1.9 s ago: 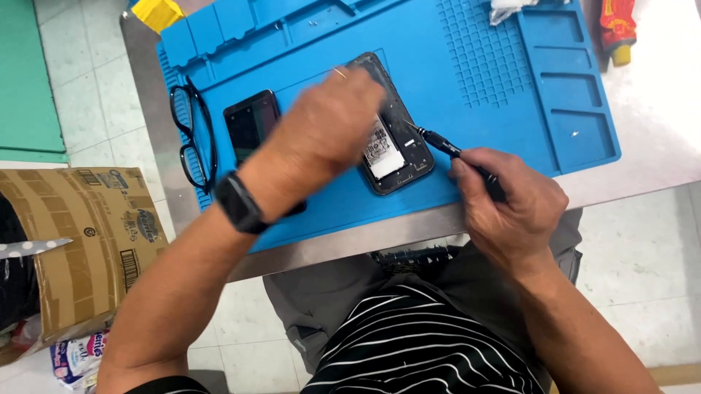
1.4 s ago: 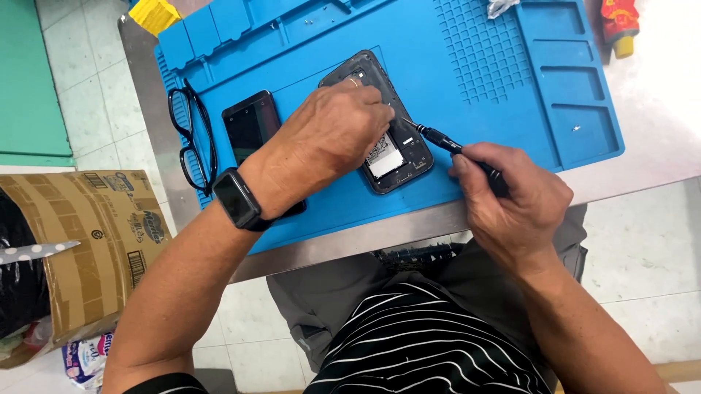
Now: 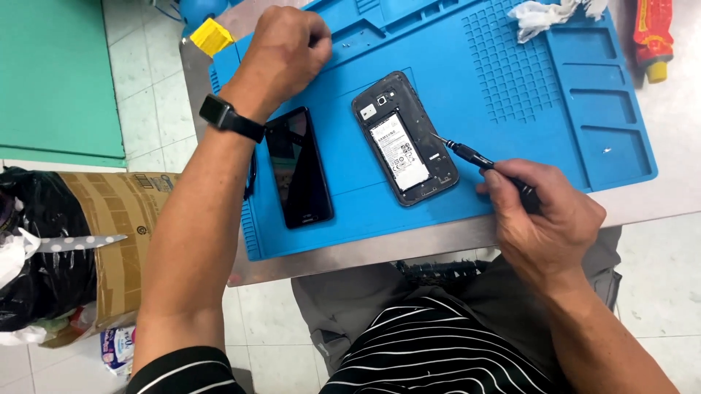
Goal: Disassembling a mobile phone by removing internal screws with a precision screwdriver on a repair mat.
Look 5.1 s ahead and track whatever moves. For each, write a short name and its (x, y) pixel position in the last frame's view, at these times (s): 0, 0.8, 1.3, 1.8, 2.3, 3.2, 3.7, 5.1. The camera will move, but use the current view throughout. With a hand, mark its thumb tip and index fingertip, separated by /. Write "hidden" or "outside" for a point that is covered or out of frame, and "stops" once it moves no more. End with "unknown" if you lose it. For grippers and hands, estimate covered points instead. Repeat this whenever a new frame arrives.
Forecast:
black precision screwdriver: (484, 163) (497, 159) (500, 157) (527, 148) (530, 149) (471, 159) (466, 162) (445, 144)
left hand: (326, 33)/(324, 50) (417, 143)/(402, 150) (415, 136)/(416, 131) (329, 42)/(312, 60) (343, 63)/(346, 65) (356, 102)/(360, 66) (357, 105)/(358, 70) (355, 105)/(358, 74)
right hand: (490, 170)/(499, 167) (504, 165)/(512, 161) (509, 164)/(517, 160) (552, 160)/(555, 157) (558, 159)/(575, 146) (495, 141)/(500, 133) (486, 145)/(489, 139) (456, 144)/(415, 106)

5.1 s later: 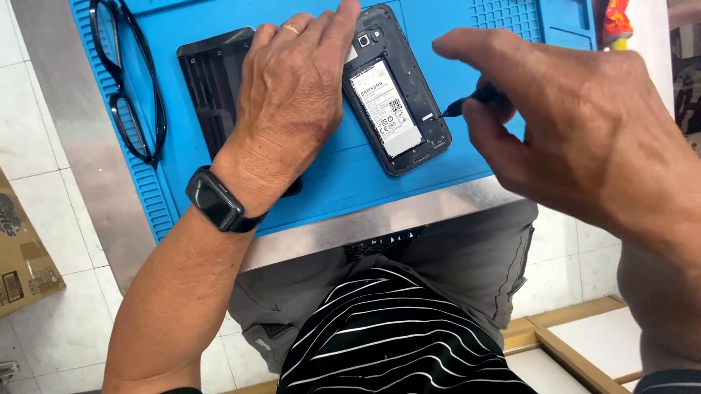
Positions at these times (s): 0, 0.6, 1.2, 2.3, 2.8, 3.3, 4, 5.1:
black precision screwdriver: (478, 98) (474, 91) (470, 94) (488, 89) (514, 104) (542, 109) (531, 128) (553, 135)
left hand: (335, 40)/outside (341, 50)/(347, 9) (356, 57)/(352, 20) (381, 75)/(400, 45) (420, 116)/(439, 106) (419, 126)/(429, 105) (433, 119)/(426, 121) (406, 69)/(405, 83)
right hand: (487, 99)/(449, 46) (469, 95)/(426, 53) (475, 100)/(419, 55) (462, 88)/(452, 47) (504, 109)/(490, 65) (540, 96)/(546, 72) (528, 116)/(545, 100) (560, 131)/(578, 118)

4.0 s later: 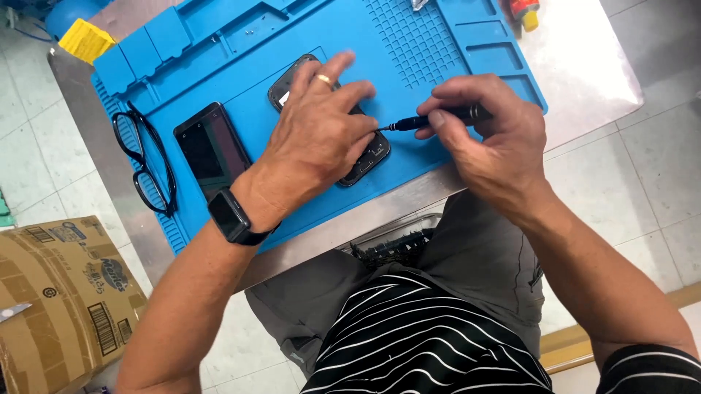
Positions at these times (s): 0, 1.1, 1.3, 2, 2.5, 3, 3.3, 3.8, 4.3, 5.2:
black precision screwdriver: (435, 119) (465, 119) (465, 119) (468, 120) (446, 126) (418, 126) (408, 129) (413, 122) (400, 135) (379, 121)
left hand: (373, 131)/(367, 134) (336, 97)/(337, 109) (244, 10)/(243, 22) (229, 14)/(224, 41) (299, 91)/(304, 55) (294, 101)/(270, 46) (291, 111)/(286, 67) (303, 111)/(269, 47) (292, 104)/(275, 44) (272, 102)/(279, 52)
right hand: (431, 110)/(435, 94) (472, 114)/(481, 99) (473, 114)/(486, 95) (480, 109)/(494, 92) (465, 100)/(462, 78) (432, 100)/(423, 85) (409, 107)/(400, 95) (415, 93)/(406, 80) (395, 115)/(387, 108) (373, 101)/(344, 89)

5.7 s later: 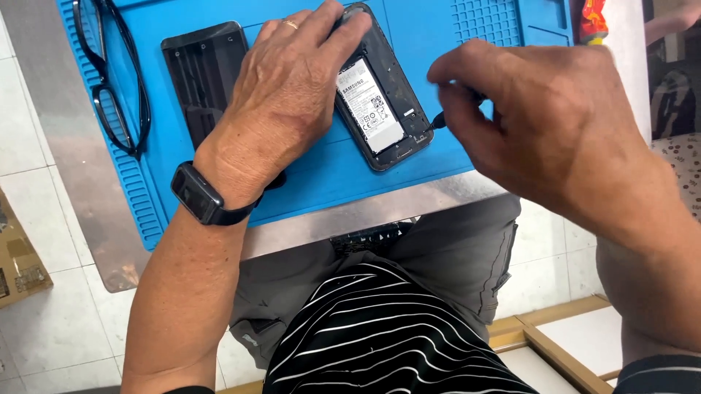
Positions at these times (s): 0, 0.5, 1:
right hand: (455, 80)/(443, 80) (414, 123)/(420, 102) (475, 124)/(413, 99)

